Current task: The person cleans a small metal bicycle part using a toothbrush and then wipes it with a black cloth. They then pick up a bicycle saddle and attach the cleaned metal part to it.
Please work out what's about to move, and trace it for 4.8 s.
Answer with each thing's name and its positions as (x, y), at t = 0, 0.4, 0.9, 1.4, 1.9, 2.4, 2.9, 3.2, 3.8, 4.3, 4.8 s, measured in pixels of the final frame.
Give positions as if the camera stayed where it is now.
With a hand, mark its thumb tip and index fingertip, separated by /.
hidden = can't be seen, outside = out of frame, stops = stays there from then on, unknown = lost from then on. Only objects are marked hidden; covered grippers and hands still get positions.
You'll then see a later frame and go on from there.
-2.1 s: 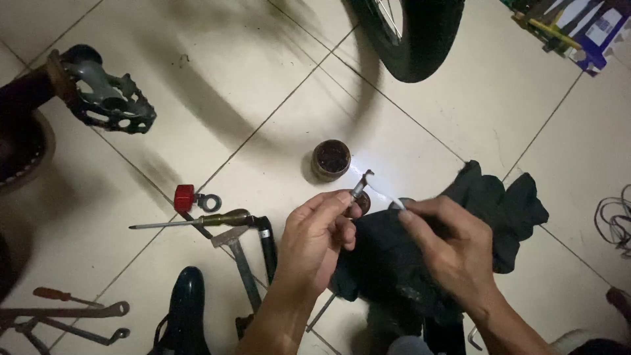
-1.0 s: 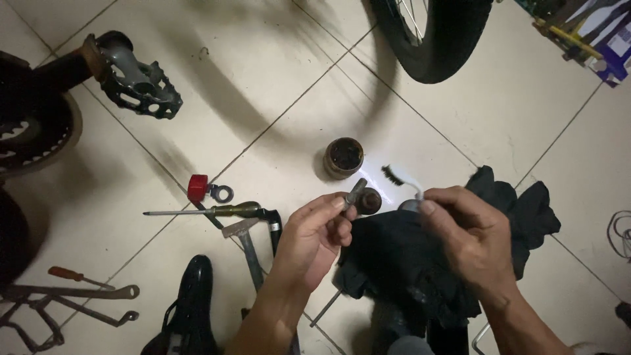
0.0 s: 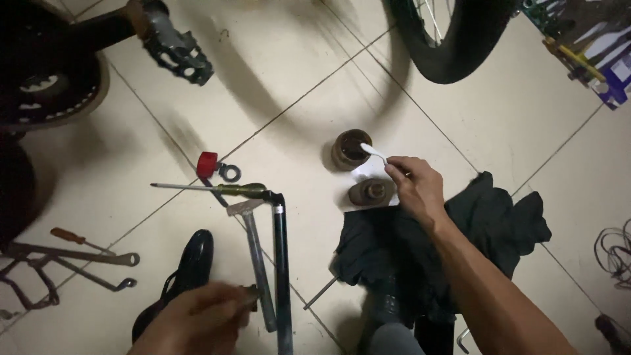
white and blue toothbrush: (388, 163) (371, 163) (337, 178) stops
small metal bolt: (246, 299) (214, 325) (188, 303) (196, 314) (228, 301) (277, 257) (284, 244) (276, 248) stops
slotted metal saddle clamp plate: hidden (169, 309) (169, 309) (169, 309) (169, 309) (164, 316) (164, 327) (160, 341) (228, 308) (241, 299) (218, 314)
black cloth with white print: (392, 251) (392, 251) (392, 251) (392, 251) (392, 251) (392, 251) (392, 251) (392, 251) (392, 251) (392, 251) (374, 245)
left hand: (244, 292)/(256, 299) (185, 350)/(201, 336) (154, 332)/(171, 312) (152, 342)/(168, 327) (133, 342)/(155, 322) (119, 335)/(119, 346) (121, 347)/outside outside (135, 344)/(151, 332) (146, 323)/(176, 315) (146, 332)/(160, 327)
right hand: (394, 170)/(393, 163) (388, 167)/(391, 155) (283, 323)/(280, 311) (185, 331)/(179, 322) (208, 311)/(205, 307) (258, 263)/(265, 255) (268, 258)/(275, 251) (261, 261)/(272, 251) (188, 313)/(187, 302) (189, 308)/(183, 300) (293, 268)/(307, 246)

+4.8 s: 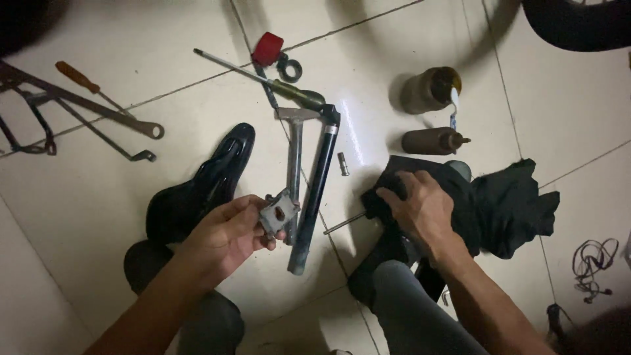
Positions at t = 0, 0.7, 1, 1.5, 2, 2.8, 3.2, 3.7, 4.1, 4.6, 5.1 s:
white and blue toothbrush: (455, 113) (455, 113) (455, 113) (455, 113) (455, 113) (467, 119) (511, 112) (398, 179) (355, 182) (338, 177) (338, 178)
slotted metal saddle clamp plate: (279, 212) (326, 203) (330, 207) (337, 213) (323, 213) (306, 213) (297, 202) (312, 166) (313, 170) (304, 166) (299, 166)
black cloth with white print: (424, 195) (380, 217) (350, 213) (357, 185) (345, 211) (369, 195) stops
left hand: (259, 209)/(268, 208) (329, 231)/(334, 183) (340, 233)/(339, 204) (339, 242)/(337, 191) (314, 237)/(334, 195) (289, 215)/(305, 210) (278, 197)/(296, 204) (286, 165)/(298, 169) (287, 170)/(304, 171) (279, 168)/(294, 165) (271, 170)/(290, 169)
right hand: (382, 193)/(400, 176) (391, 220)/(382, 206) (339, 205)/(338, 192) (372, 167)/(374, 163) (337, 192)/(335, 182) (465, 147)/(471, 125) (500, 135)/(499, 126) (409, 209)/(400, 180) (370, 213)/(365, 183) (353, 204)/(345, 177) (355, 206)/(347, 179)

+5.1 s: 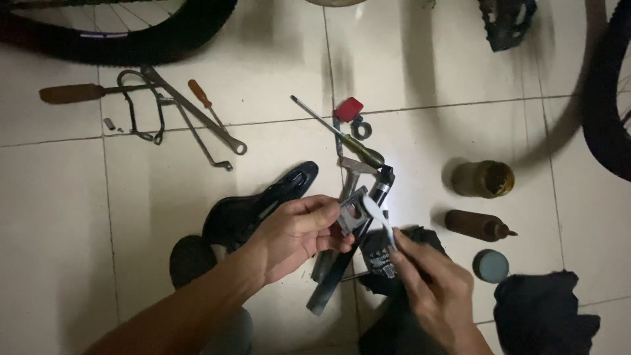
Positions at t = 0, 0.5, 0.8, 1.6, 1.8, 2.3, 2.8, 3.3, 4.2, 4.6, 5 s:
white and blue toothbrush: (388, 230) (382, 224) (391, 234) (391, 228) (388, 230) (380, 229) (373, 230) (364, 236) (368, 229) (365, 234) (371, 235)
slotted metal saddle clamp plate: (354, 211) (360, 211) (348, 212) (351, 219) (346, 213) (346, 195) (345, 205) (329, 193) (330, 196) (334, 207) (340, 221)
left hand: (334, 208)/(348, 211) (340, 215)/(353, 211) (333, 213)/(346, 208) (337, 218)/(348, 215) (328, 218)/(343, 211) (328, 208)/(341, 199) (347, 232)/(358, 190) (332, 222)/(344, 182) (340, 222)/(345, 182) (315, 194)/(334, 194) (325, 212)/(340, 211)
right hand: (397, 260)/(394, 234) (387, 251)/(385, 227) (400, 260)/(395, 234) (396, 254)/(396, 231) (395, 257)/(392, 232) (382, 265)/(374, 240) (377, 263)/(369, 237) (370, 269)/(359, 246) (369, 263)/(362, 241) (367, 266)/(361, 246) (375, 262)/(372, 239)

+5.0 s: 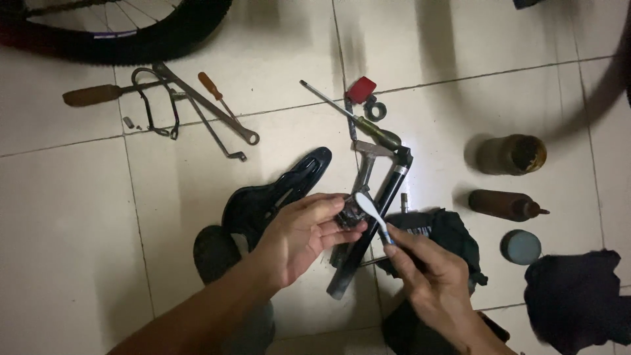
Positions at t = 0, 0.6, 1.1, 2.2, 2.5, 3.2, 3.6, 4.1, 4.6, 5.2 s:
white and blue toothbrush: (383, 226) (382, 215) (383, 218) (385, 210) (386, 206) (390, 220) (389, 212) (384, 214) (397, 221) (383, 227)
slotted metal saddle clamp plate: (350, 212) (355, 209) (350, 209) (352, 198) (353, 196) (348, 195) (348, 204) (349, 212) (344, 193) (348, 195)
right hand: (390, 253)/(386, 230) (389, 241)/(386, 218) (390, 243)/(388, 218) (393, 239)/(389, 215) (394, 234)/(388, 215) (398, 245)/(393, 222) (398, 234)/(396, 210) (395, 233)/(390, 212) (403, 241)/(399, 217) (393, 249)/(387, 228)

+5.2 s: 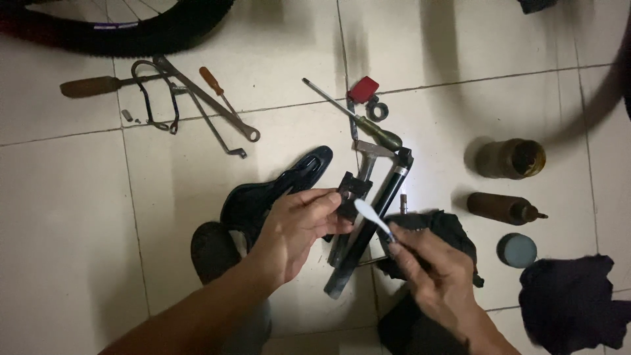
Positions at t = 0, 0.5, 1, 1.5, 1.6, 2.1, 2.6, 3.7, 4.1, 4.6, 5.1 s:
white and blue toothbrush: (385, 228) (396, 214) (395, 214) (380, 229) (389, 210) (390, 221) (390, 221) (405, 237) (391, 225) (410, 221) (410, 217)
slotted metal saddle clamp plate: (352, 195) (353, 192) (352, 195) (350, 196) (348, 198) (352, 193) (346, 199) (350, 193) (351, 196) (347, 192) (366, 205)
left hand: (334, 198)/(350, 200) (334, 197)/(354, 192) (337, 197)/(353, 198) (333, 199)/(347, 200) (333, 199)/(351, 200) (329, 196)/(353, 188) (344, 216)/(349, 184) (345, 220)/(336, 153) (345, 222)/(337, 160) (346, 218)/(336, 158) (342, 217)/(365, 192)
right hand: (395, 251)/(389, 229) (404, 238)/(399, 219) (401, 240)/(396, 224) (390, 250)/(385, 228) (395, 234)/(393, 214) (398, 247)/(391, 229) (400, 248)/(393, 227) (416, 262)/(410, 237) (399, 253)/(397, 231) (414, 251)/(409, 230) (414, 246)/(405, 229)

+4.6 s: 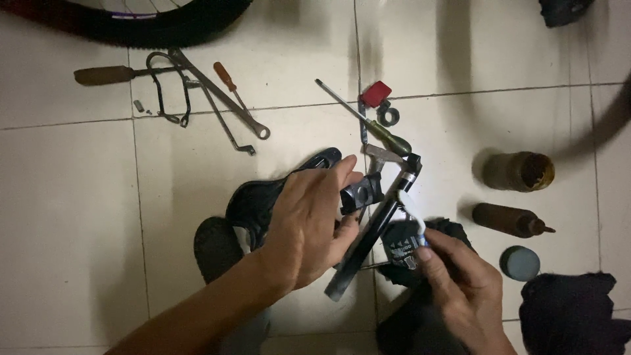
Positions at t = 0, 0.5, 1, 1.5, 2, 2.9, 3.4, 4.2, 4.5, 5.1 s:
white and blue toothbrush: (420, 226) (420, 222) (406, 229) (399, 225) (396, 237) (405, 238) (399, 226) (447, 180) (442, 160) (437, 170)
slotted metal saddle clamp plate: (361, 193) (378, 207) (373, 211) (371, 207) (359, 199) (356, 196) (363, 212) (365, 224) (360, 224) (351, 210)
black cloth with white print: (422, 248) (422, 248) (422, 248) (422, 248) (422, 248) (422, 248) (422, 248) (422, 248) (422, 248) (457, 236)
left hand: (357, 220)/(353, 159) (355, 218)/(378, 194) (357, 221)/(384, 184) (364, 227)/(381, 183) (348, 193)/(363, 173) (343, 185)/(356, 190) (371, 238)/(360, 185) (357, 228)/(370, 200) (354, 229)/(366, 198) (342, 210)/(354, 182)
right hand: (423, 256)/(419, 235) (423, 251)/(415, 233) (413, 260)/(404, 242) (402, 252)/(396, 236) (402, 264)/(393, 249) (410, 261)/(404, 244) (403, 252)/(395, 238) (454, 192)/(445, 186) (451, 168)/(443, 164) (434, 234)/(454, 217)

